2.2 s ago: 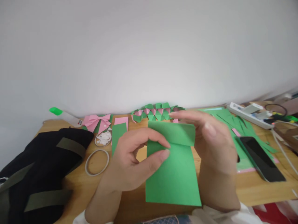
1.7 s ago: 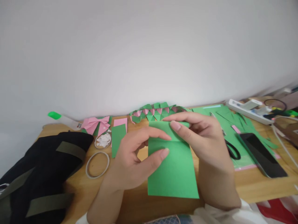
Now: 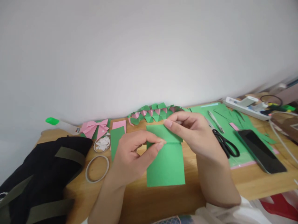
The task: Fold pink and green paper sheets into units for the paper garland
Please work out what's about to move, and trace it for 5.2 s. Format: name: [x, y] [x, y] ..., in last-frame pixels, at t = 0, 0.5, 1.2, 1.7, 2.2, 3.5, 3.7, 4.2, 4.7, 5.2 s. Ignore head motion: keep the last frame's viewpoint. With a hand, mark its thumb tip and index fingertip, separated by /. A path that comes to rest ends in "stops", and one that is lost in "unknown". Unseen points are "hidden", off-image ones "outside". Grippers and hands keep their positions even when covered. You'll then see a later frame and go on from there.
green paper sheet: [165, 156] [168, 160] [170, 157] [162, 152] [165, 154] [154, 148] [153, 137] [149, 125] stops
left hand: [161, 142]/[164, 148] [164, 150]/[168, 155] [159, 138]/[162, 135] [155, 135]/[157, 138] [147, 135]/[147, 139] [134, 120]/[135, 116] [131, 122]/[135, 122] [151, 144]/[141, 120] [148, 135]/[138, 117] [150, 136]/[139, 117]
right hand: [161, 122]/[166, 132] [163, 133]/[171, 142] [166, 124]/[170, 131] [159, 132]/[162, 141] [165, 130]/[169, 138] [174, 133]/[163, 122] [169, 149]/[152, 150] [158, 135]/[160, 142] [157, 131]/[166, 127] [157, 131]/[169, 116]

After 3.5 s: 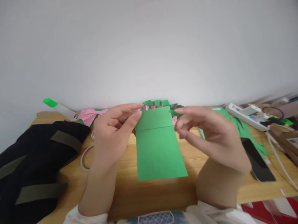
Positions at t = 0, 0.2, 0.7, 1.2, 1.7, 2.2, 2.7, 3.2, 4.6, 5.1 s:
green paper sheet: [158, 143] [160, 132] [158, 119] [157, 118] [157, 119] [156, 119] [156, 119] [160, 123] [156, 120] [155, 120]
left hand: [140, 111]/[142, 108] [137, 113]/[142, 113] [159, 138]/[153, 112] [156, 129]/[148, 109] [158, 130]/[149, 109] [155, 127]/[148, 109] [154, 126]/[148, 109] [157, 129]/[153, 111] [153, 126]/[154, 115] [154, 125]/[154, 114]
right hand: [181, 130]/[173, 118] [174, 146]/[158, 144] [166, 130]/[167, 137] [165, 126]/[175, 123] [164, 126]/[180, 112] [163, 126]/[178, 112] [163, 126]/[177, 111] [169, 117]/[169, 127] [153, 137]/[161, 145] [154, 136]/[163, 147]

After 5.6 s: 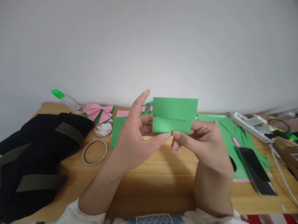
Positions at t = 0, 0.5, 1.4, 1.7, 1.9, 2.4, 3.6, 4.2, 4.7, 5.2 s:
green paper sheet: [174, 116] [177, 125] [160, 109] [174, 134] [170, 128] [184, 122] [190, 137] [186, 136] [180, 139] [180, 140]
left hand: [169, 134]/[149, 90] [172, 133]/[154, 97] [158, 122]/[148, 104] [163, 137]/[164, 119] [158, 122]/[156, 107] [174, 145]/[183, 122] [171, 136]/[191, 134] [173, 134]/[177, 122] [175, 133]/[175, 128] [175, 131]/[176, 128]
right hand: [170, 132]/[174, 143] [174, 135]/[177, 145] [189, 128]/[190, 134] [182, 128]/[182, 115] [181, 131]/[184, 108] [193, 130]/[198, 112] [183, 140]/[193, 130] [182, 136]/[187, 139] [179, 134]/[184, 138] [179, 137]/[184, 142]

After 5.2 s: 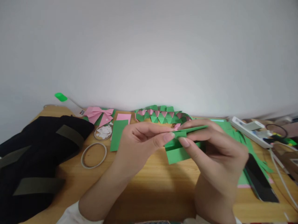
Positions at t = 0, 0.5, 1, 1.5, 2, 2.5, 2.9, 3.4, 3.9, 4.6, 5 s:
green paper sheet: [179, 143] [179, 144] [178, 143] [179, 147] [178, 151] [176, 151] [176, 148] [175, 144] [172, 144] [172, 150] [166, 151]
left hand: [174, 134]/[175, 132] [175, 135]/[175, 133] [172, 132]/[173, 131] [177, 137]/[179, 133] [175, 136]/[179, 131] [173, 136]/[177, 135] [174, 135]/[172, 135] [168, 128]/[173, 132] [170, 135]/[171, 138] [172, 137]/[172, 142] [171, 133]/[171, 138]
right hand: [178, 141]/[183, 145] [180, 137]/[184, 141] [179, 136]/[185, 141] [181, 134]/[183, 137] [180, 135]/[182, 139] [179, 138]/[179, 140] [180, 138]/[179, 140] [181, 135]/[182, 138] [178, 137]/[179, 137] [179, 136]/[181, 145] [176, 140]/[180, 148]

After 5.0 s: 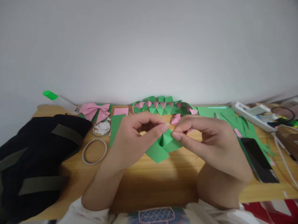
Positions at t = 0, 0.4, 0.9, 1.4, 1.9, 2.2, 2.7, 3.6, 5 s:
green paper sheet: [163, 144] [161, 147] [162, 126] [161, 127] [165, 130] [164, 131] [172, 130] [168, 116] [176, 114]
left hand: [168, 125]/[169, 131] [169, 128]/[169, 133] [170, 128]/[168, 129] [170, 127]/[164, 138] [167, 130]/[160, 142] [172, 131]/[168, 140] [174, 130]/[173, 134] [164, 114]/[159, 124] [154, 115]/[158, 98]
right hand: [174, 132]/[178, 141] [174, 137]/[178, 148] [181, 125]/[184, 134] [178, 128]/[184, 140] [174, 127]/[180, 135] [176, 129]/[179, 136] [187, 124]/[191, 134] [182, 118]/[181, 120] [183, 136]/[176, 138]

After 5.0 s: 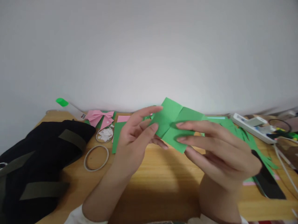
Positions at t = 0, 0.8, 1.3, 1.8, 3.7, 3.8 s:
green paper sheet: [177, 123] [178, 121] [178, 119] [178, 118] [184, 118] [185, 117]
left hand: [158, 123]/[162, 109] [178, 140]/[178, 125] [174, 135]/[177, 124] [170, 130]/[175, 121] [176, 131]/[179, 125] [170, 131]/[177, 125]
right hand: [184, 143]/[178, 144] [191, 133]/[192, 137] [187, 132]/[195, 137] [185, 132]/[189, 129] [189, 129]/[197, 138] [190, 129]/[197, 137]

